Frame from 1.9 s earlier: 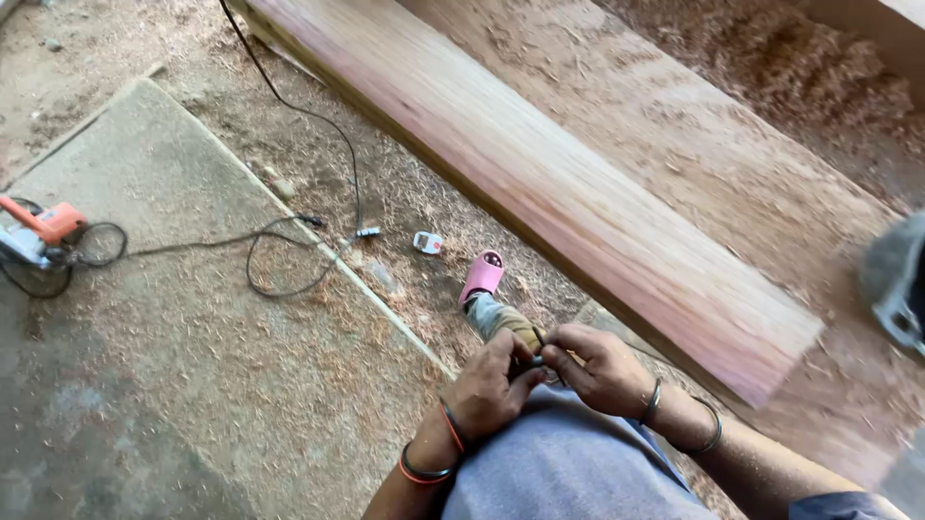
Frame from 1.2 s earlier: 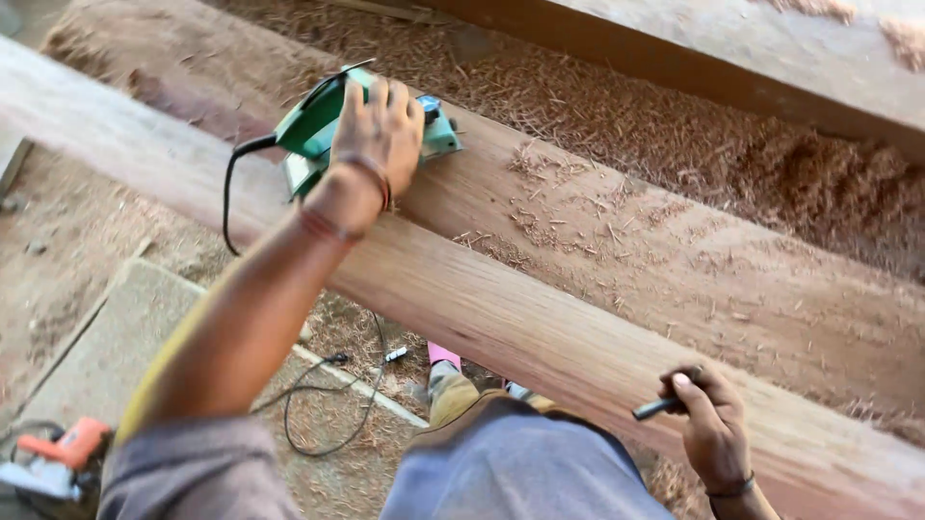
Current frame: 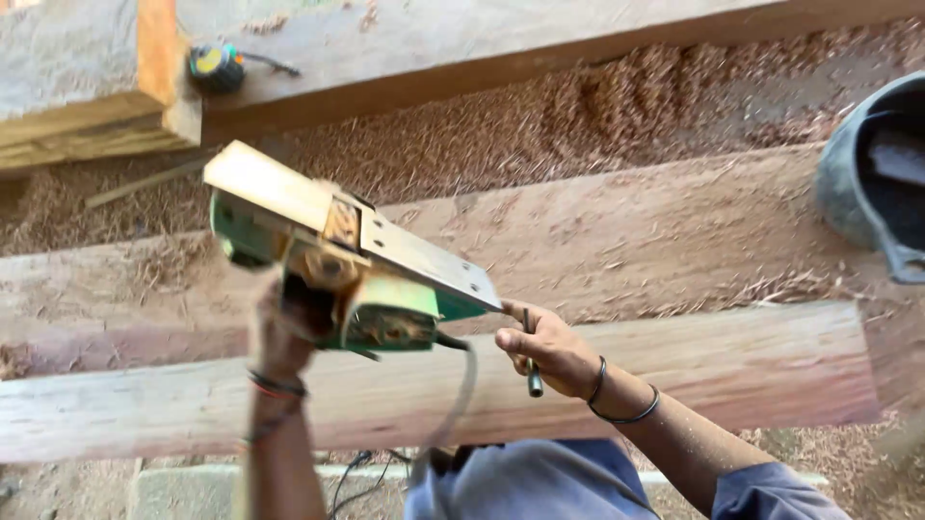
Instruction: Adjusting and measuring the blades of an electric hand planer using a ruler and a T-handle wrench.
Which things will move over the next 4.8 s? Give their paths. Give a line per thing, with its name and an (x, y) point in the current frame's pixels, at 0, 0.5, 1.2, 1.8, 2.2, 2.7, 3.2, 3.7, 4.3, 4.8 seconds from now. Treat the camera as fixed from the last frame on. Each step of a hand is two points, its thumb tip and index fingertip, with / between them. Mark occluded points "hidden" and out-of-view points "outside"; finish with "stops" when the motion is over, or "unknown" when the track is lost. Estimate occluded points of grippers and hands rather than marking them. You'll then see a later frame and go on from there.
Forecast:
green electric hand planer: (354, 267) (434, 281) (439, 269) (437, 254) (436, 248) (422, 241) (421, 238) (398, 212) stops
T-handle socket wrench: (532, 368) (566, 297) (558, 264) (560, 256) (564, 256) (552, 262) (553, 263) (516, 185) (416, 192) (419, 199)
left hand: (283, 291)/(314, 264) (416, 307)/(412, 288) (427, 314)/(425, 296) (326, 220)/(330, 207) (335, 209)/(354, 203) (331, 207)/(327, 182) (372, 241)/(374, 210) (377, 239)/(383, 207) stops
right hand: (498, 335)/(484, 308) (539, 252)/(532, 268) (535, 232)/(538, 240) (542, 220)/(540, 235) (540, 218)/(539, 234) (534, 218)/(524, 225) (528, 225)/(525, 222) (514, 160)/(528, 177) (410, 167)/(429, 163) (414, 174)/(435, 169)

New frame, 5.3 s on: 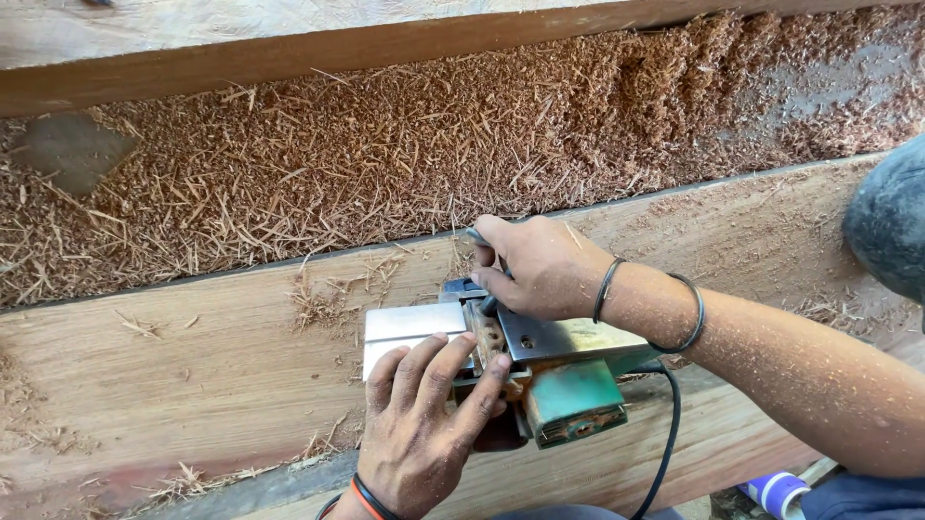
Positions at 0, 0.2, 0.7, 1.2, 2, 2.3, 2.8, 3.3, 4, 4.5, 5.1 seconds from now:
T-handle socket wrench: (493, 296) (491, 299) (493, 301) (484, 303) (505, 291) (526, 297) (495, 321) (488, 322) (490, 323) (491, 323) (489, 315)
left hand: (491, 407)/(502, 357) (493, 407)/(502, 356) (493, 411)/(504, 358) (481, 408)/(487, 363) (482, 415)/(489, 367) (479, 415)/(495, 366) (479, 413)/(485, 370) (483, 410)/(484, 370) (489, 410)/(488, 368) (488, 406)/(488, 366) (477, 416)/(470, 373)
right hand: (475, 274)/(485, 254) (480, 275)/(498, 253) (487, 266)/(501, 249) (486, 266)/(493, 257) (490, 274)/(515, 256) (512, 276)/(543, 260) (491, 292)/(518, 275) (483, 298)/(506, 271) (490, 287)/(500, 268) (492, 283)/(497, 269) (484, 288)/(493, 275)

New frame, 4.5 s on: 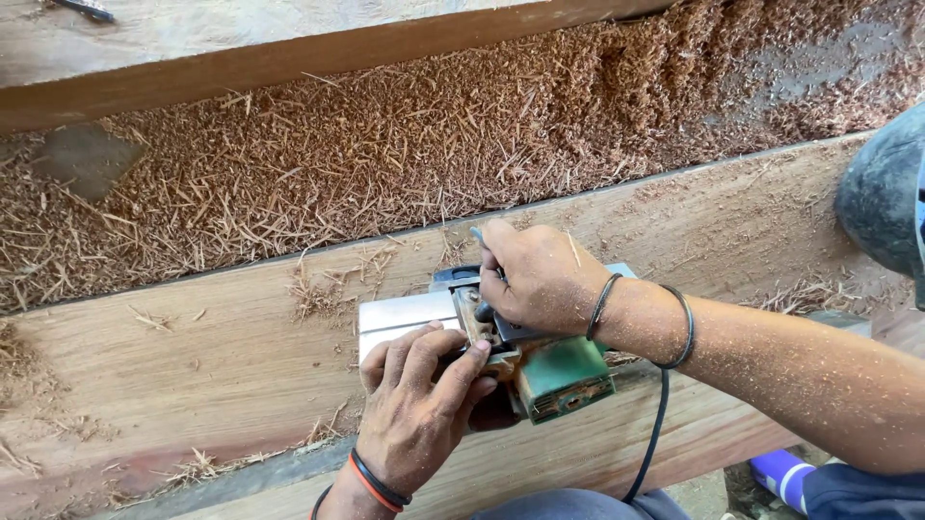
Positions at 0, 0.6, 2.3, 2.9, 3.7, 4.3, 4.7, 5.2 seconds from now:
green electric hand planer: (506, 347) (499, 350) (535, 382) (535, 382) (535, 382) (535, 382) (489, 346) (492, 329)
T-handle socket wrench: (487, 305) (485, 296) (659, 290) (659, 290) (659, 290) (659, 290) hidden hidden
steel square ruler with dark handle: hidden hidden outside outside outside (612, 141) (558, 262) (528, 269)
left hand: (487, 385)/(485, 345) (476, 395)/(468, 352) outside unknown
right hand: (488, 268)/(493, 254) (480, 272)/(489, 259) (684, 329)/(709, 324) (701, 346)/(717, 339) outside (655, 244)/(615, 196) (598, 283)/(581, 255) (586, 280)/(563, 257)

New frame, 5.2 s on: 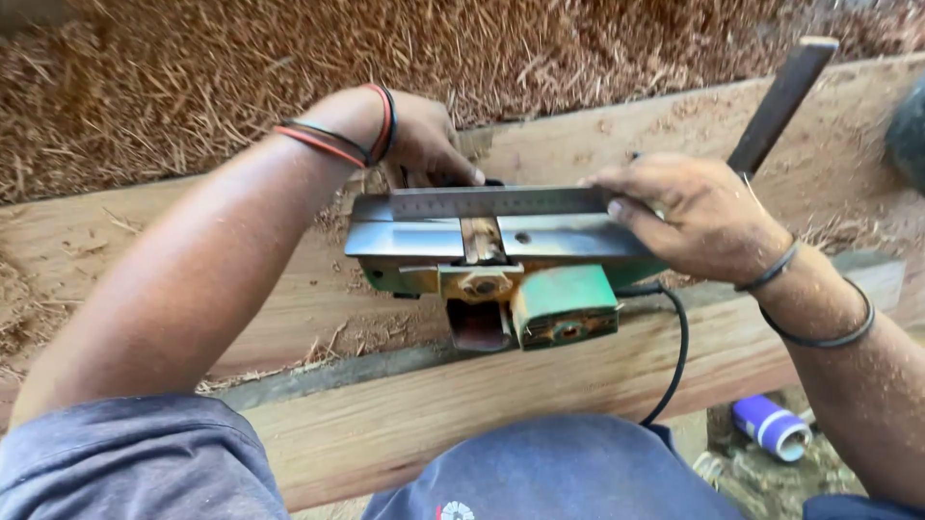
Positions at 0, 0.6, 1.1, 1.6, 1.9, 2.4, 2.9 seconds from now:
left hand: (480, 184)/(455, 192) (483, 185)/(449, 178) (470, 178)/(446, 176) (471, 175)/(448, 168) stops
right hand: (623, 211)/(597, 185) (601, 208)/(588, 182) stops

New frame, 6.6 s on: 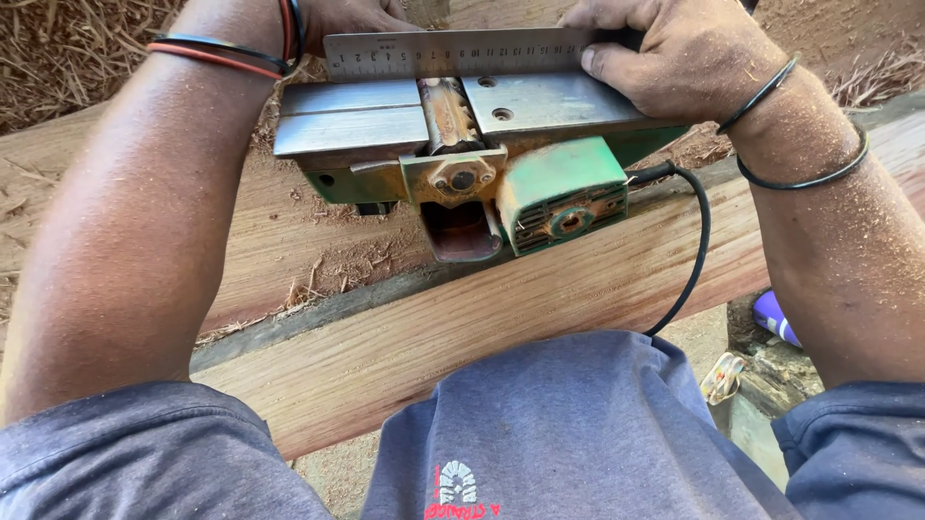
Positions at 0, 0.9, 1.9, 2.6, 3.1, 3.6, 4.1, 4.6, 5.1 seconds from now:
steel square ruler with dark handle: (515, 51) (534, 95) (531, 94) (528, 91) stops
right hand: (591, 58)/(581, 31) (619, 103)/(599, 76) (611, 102)/(594, 70) (610, 99)/(595, 66) (608, 100)/(590, 71) (610, 90)/(596, 66) (611, 94)/(588, 72) stops

